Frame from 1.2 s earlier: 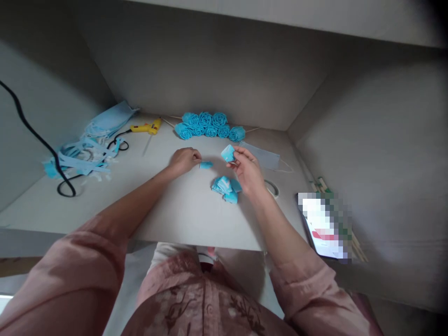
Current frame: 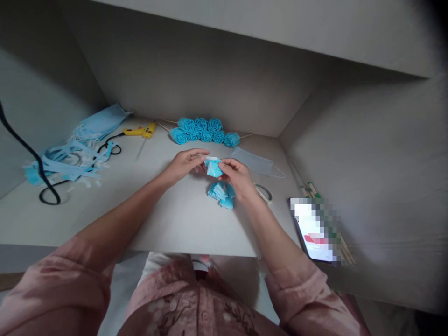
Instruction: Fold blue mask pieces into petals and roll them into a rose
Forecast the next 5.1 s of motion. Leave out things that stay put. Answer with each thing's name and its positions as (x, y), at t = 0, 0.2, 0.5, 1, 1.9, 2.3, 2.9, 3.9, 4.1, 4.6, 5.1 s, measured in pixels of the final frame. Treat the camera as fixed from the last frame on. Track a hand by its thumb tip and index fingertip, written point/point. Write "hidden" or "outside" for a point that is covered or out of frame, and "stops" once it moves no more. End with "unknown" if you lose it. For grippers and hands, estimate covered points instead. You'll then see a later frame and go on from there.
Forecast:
left hand: (208, 159)/(209, 158) (207, 160)/(203, 167) (207, 159)/(202, 167) (209, 164)/(205, 172) (210, 165)/(207, 173) (212, 164)/(207, 174) (210, 164)/(205, 171) (213, 165)/(205, 171) (212, 164)/(207, 170) (215, 169)/(208, 173) (209, 163)/(204, 169)
right hand: (218, 163)/(218, 163) (218, 163)/(218, 158) (213, 167)/(215, 157) (215, 167)/(217, 158) (216, 167)/(217, 157) (216, 167)/(216, 158) (230, 155)/(225, 152) (220, 160)/(220, 170) (219, 161)/(221, 170) (215, 163)/(221, 173) (219, 161)/(220, 168)

